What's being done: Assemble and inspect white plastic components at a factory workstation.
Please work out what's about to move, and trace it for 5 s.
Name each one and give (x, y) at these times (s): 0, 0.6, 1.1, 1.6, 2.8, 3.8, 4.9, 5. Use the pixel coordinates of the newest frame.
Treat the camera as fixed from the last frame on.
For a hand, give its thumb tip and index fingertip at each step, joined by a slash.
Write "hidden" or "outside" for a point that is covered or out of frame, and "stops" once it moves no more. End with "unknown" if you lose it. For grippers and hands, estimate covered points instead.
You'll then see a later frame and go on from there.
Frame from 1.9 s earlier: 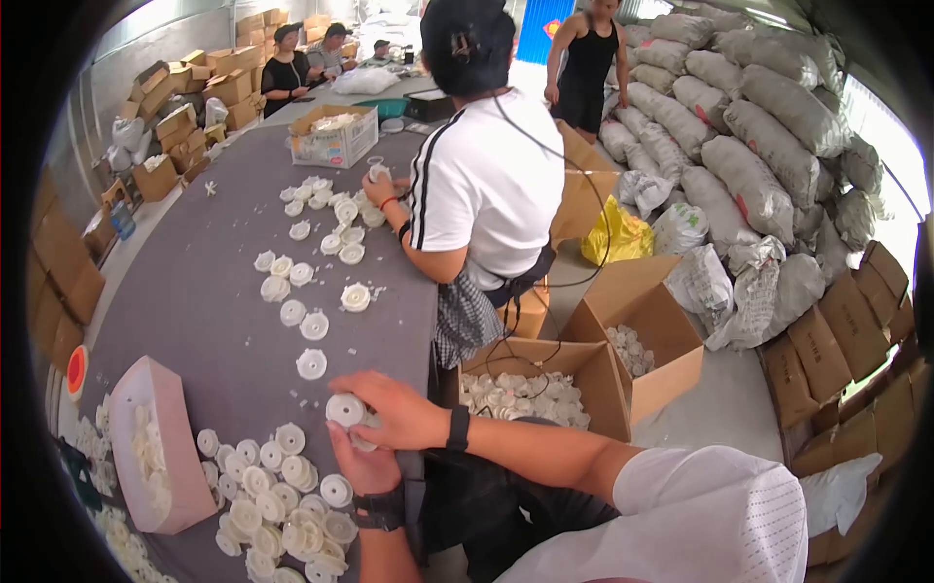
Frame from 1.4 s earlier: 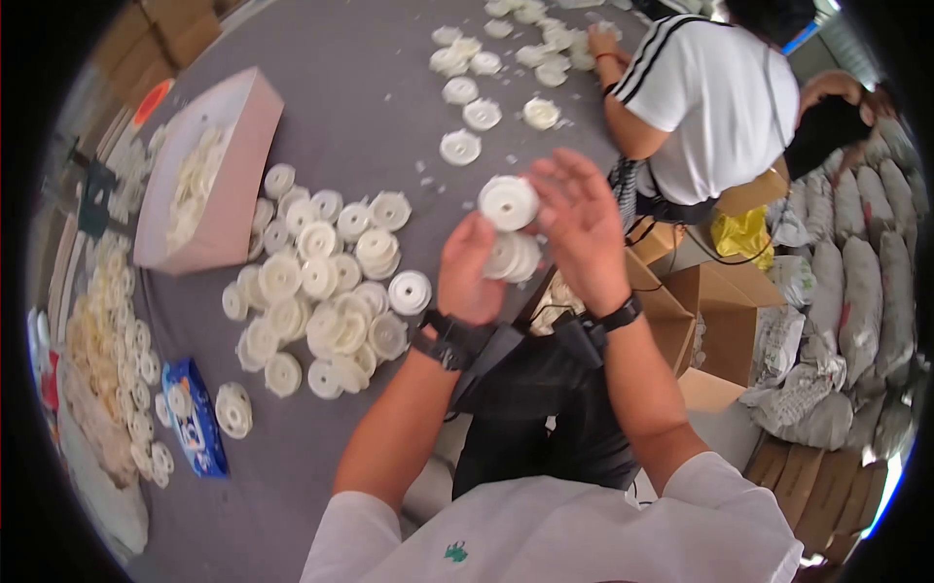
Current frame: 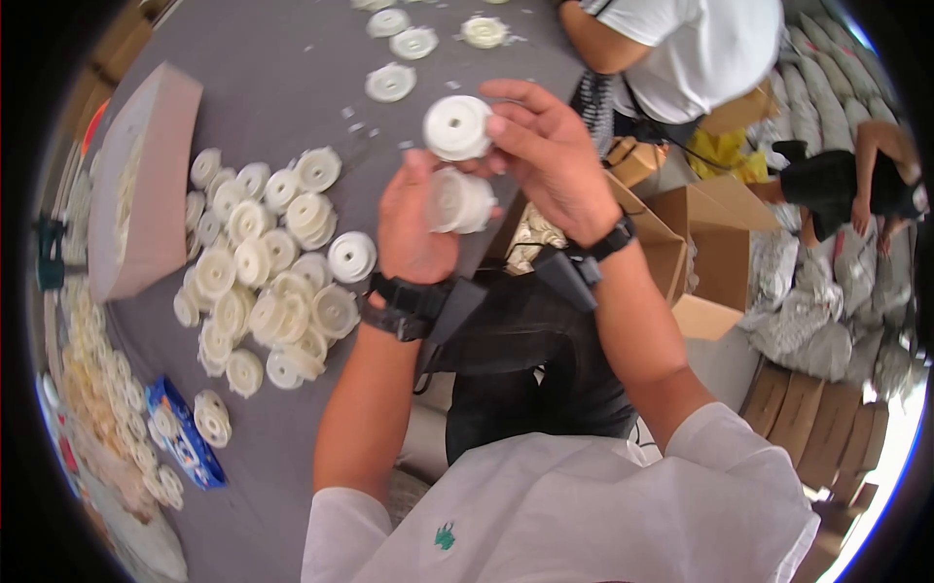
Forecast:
pair of white plastic discs: (460, 201) (414, 204) (426, 190) (443, 182) (471, 186) (445, 152) (458, 144) (458, 145)
left hand: (405, 154)/(462, 147) (359, 158)/(410, 156) (380, 176)/(397, 140) (403, 170)/(428, 131) (413, 158)/(454, 140) (459, 180)/(411, 128) (456, 172)/(431, 126) (454, 170)/(430, 126)
right hand: (494, 123)/(485, 93) (618, 105)/(646, 55) (460, 215)/(447, 159) (467, 207)/(448, 155) (472, 145)/(474, 123) (517, 105)/(496, 109) (468, 151)/(479, 124) (467, 154)/(477, 126)

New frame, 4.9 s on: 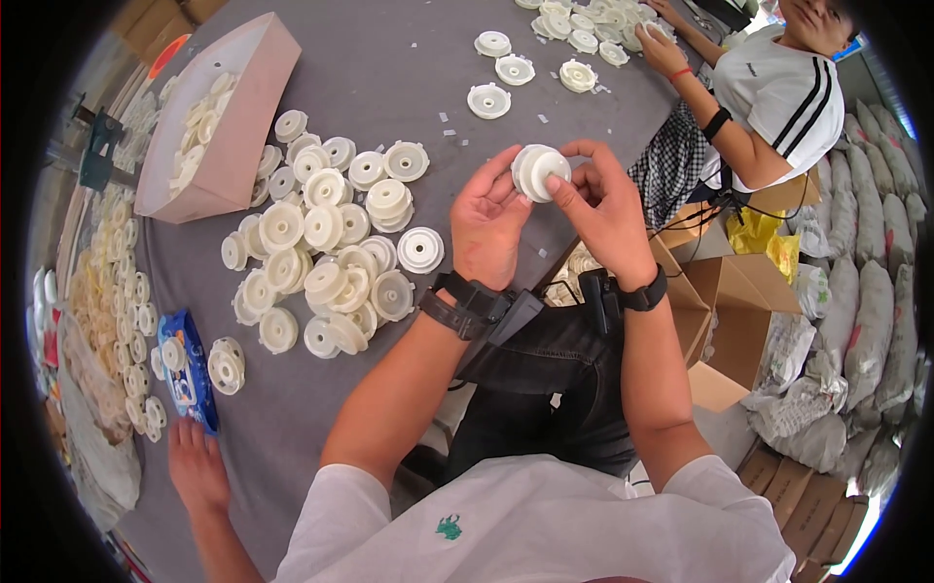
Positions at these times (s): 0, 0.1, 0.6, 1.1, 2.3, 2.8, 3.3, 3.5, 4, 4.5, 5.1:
pair of white plastic discs: (540, 172) (540, 173) (557, 170) (550, 172) (537, 167) (527, 158) (530, 167) (531, 166) (593, 152) (681, 138) hidden
left hand: (533, 196)/(518, 149) (532, 195)/(517, 149) (521, 182)/(509, 146) (537, 189)/(520, 159) (529, 169)/(520, 153) (498, 144)/(511, 155) (513, 153)/(519, 168) (514, 155)/(520, 172) (480, 146)/(506, 172) (423, 148)/(448, 161) (437, 144)/(464, 158)
right hand: (549, 181)/(562, 159) (547, 183)/(559, 160) (577, 174)/(575, 154) (557, 192)/(547, 144) (530, 176)/(534, 143) (530, 171)/(529, 133) (531, 174)/(532, 145) (530, 174)/(531, 147) unknown

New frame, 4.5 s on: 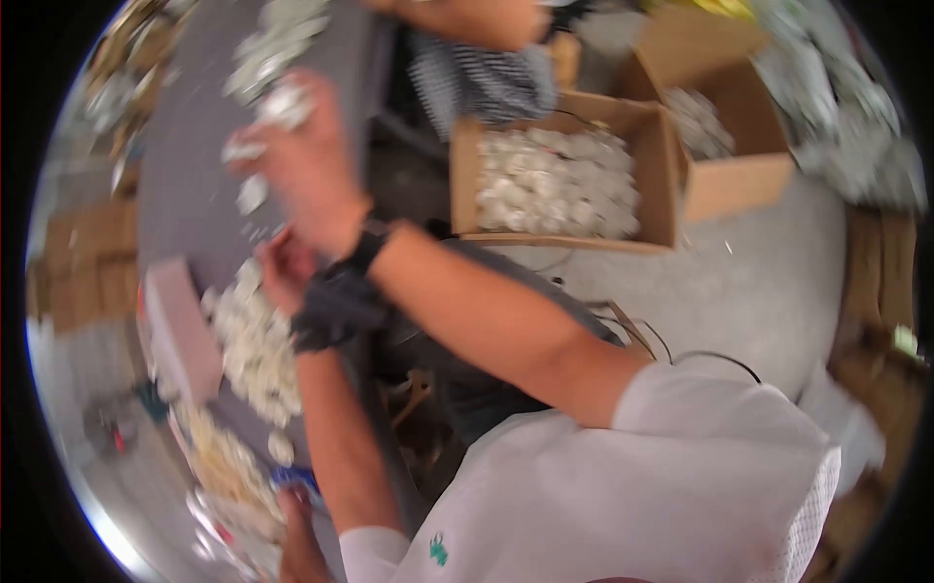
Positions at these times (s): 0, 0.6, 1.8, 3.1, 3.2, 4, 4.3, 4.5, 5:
stack of white plastic discs: (252, 194) (252, 194) (252, 194) (253, 188) (248, 189) (262, 239) (255, 236) stops
left hand: (260, 249)/(287, 232) (256, 245)/(282, 229) (313, 219)/(331, 215) (309, 211)/(319, 204) (305, 214)/(313, 206) (305, 227)/(257, 213) (280, 237)/(263, 210) (264, 249)/(265, 212) (265, 235)/(264, 199)
right hand: (254, 137)/(288, 77) (328, 120)/(343, 59) (285, 157)/(261, 135) (272, 188)/(253, 173) (269, 195)/(251, 177) (270, 238)/(262, 205) (255, 226)/(261, 199) (247, 205)/(262, 201) (257, 225)/(259, 200)

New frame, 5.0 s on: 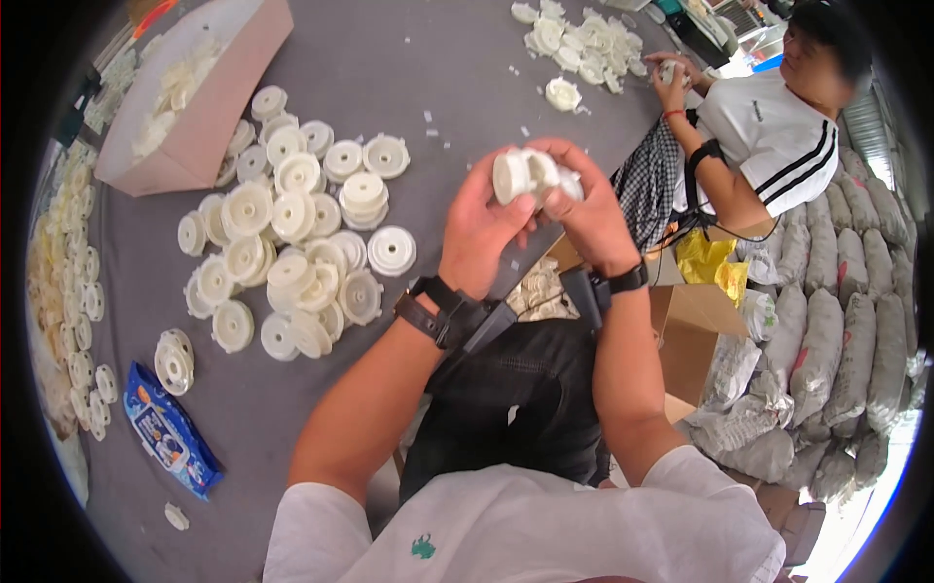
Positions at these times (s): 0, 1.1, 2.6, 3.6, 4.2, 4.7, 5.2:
stack of white plastic discs: (531, 176) (495, 201) (506, 202) (513, 200) (510, 203) (500, 198) (500, 189)
left hand: (530, 195)/(517, 152) (488, 186)/(497, 181) (501, 192)/(508, 170) (522, 210)/(519, 169) (493, 184)/(521, 172) (472, 173)/(512, 168) (467, 168)/(505, 166)
right hand: (551, 187)/(531, 154) (537, 192)/(525, 172) (608, 190)/(581, 140) (535, 223)/(529, 155) (591, 171)/(539, 152) (608, 155)/(553, 141) (572, 176)/(548, 169)

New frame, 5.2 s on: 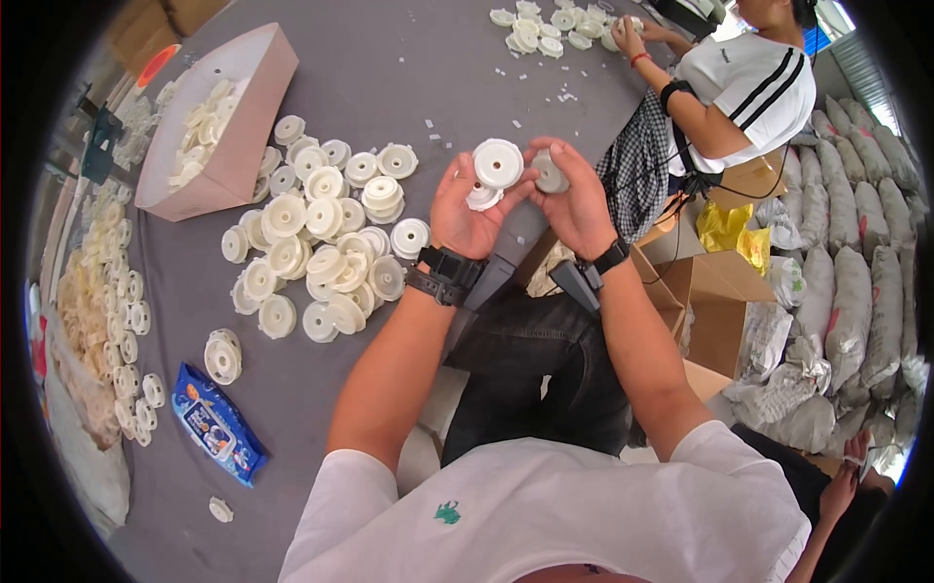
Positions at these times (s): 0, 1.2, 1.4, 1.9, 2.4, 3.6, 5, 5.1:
stack of white plastic discs: (496, 166) (563, 185) (588, 189) (681, 238) hidden hidden hidden hidden
stack of white plastic discs: hidden hidden hidden hidden hidden (497, 97) (684, 344) (676, 347)
left hand: (463, 152)/(497, 146) (535, 192)/(538, 155) (534, 198)/(541, 154) (531, 187)/(539, 164) (537, 202)/(545, 179) (540, 205)/(551, 191) (575, 252)/(574, 238) (603, 281)/(599, 263)
right hand: (559, 146)/(537, 144) (543, 198)/(563, 163) (573, 204)/(593, 164) (671, 252)/(684, 216) (614, 173)/(629, 130) (509, 118)/(487, 97) (669, 348)/(687, 320) (657, 359)/(678, 326)

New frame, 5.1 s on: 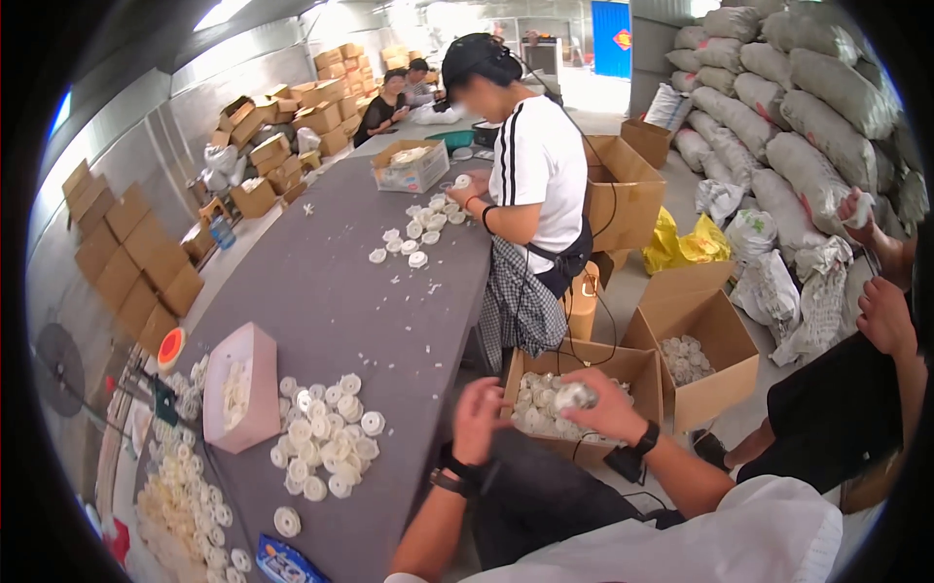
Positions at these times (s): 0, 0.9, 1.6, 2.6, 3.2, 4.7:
stack of white plastic discs: (575, 396) (505, 458) (511, 469) stops
left hand: (479, 394)/(484, 384) (484, 467)/(491, 434) (507, 485)/(496, 455) (491, 467)/(496, 441) (478, 466)/(495, 432) (490, 465)/(505, 443)
right hand: (562, 415)/(565, 382) (527, 477)/(516, 438) (534, 485)/(525, 440) (533, 471)/(512, 427) (587, 388)/(573, 378) (556, 420)/(549, 393)

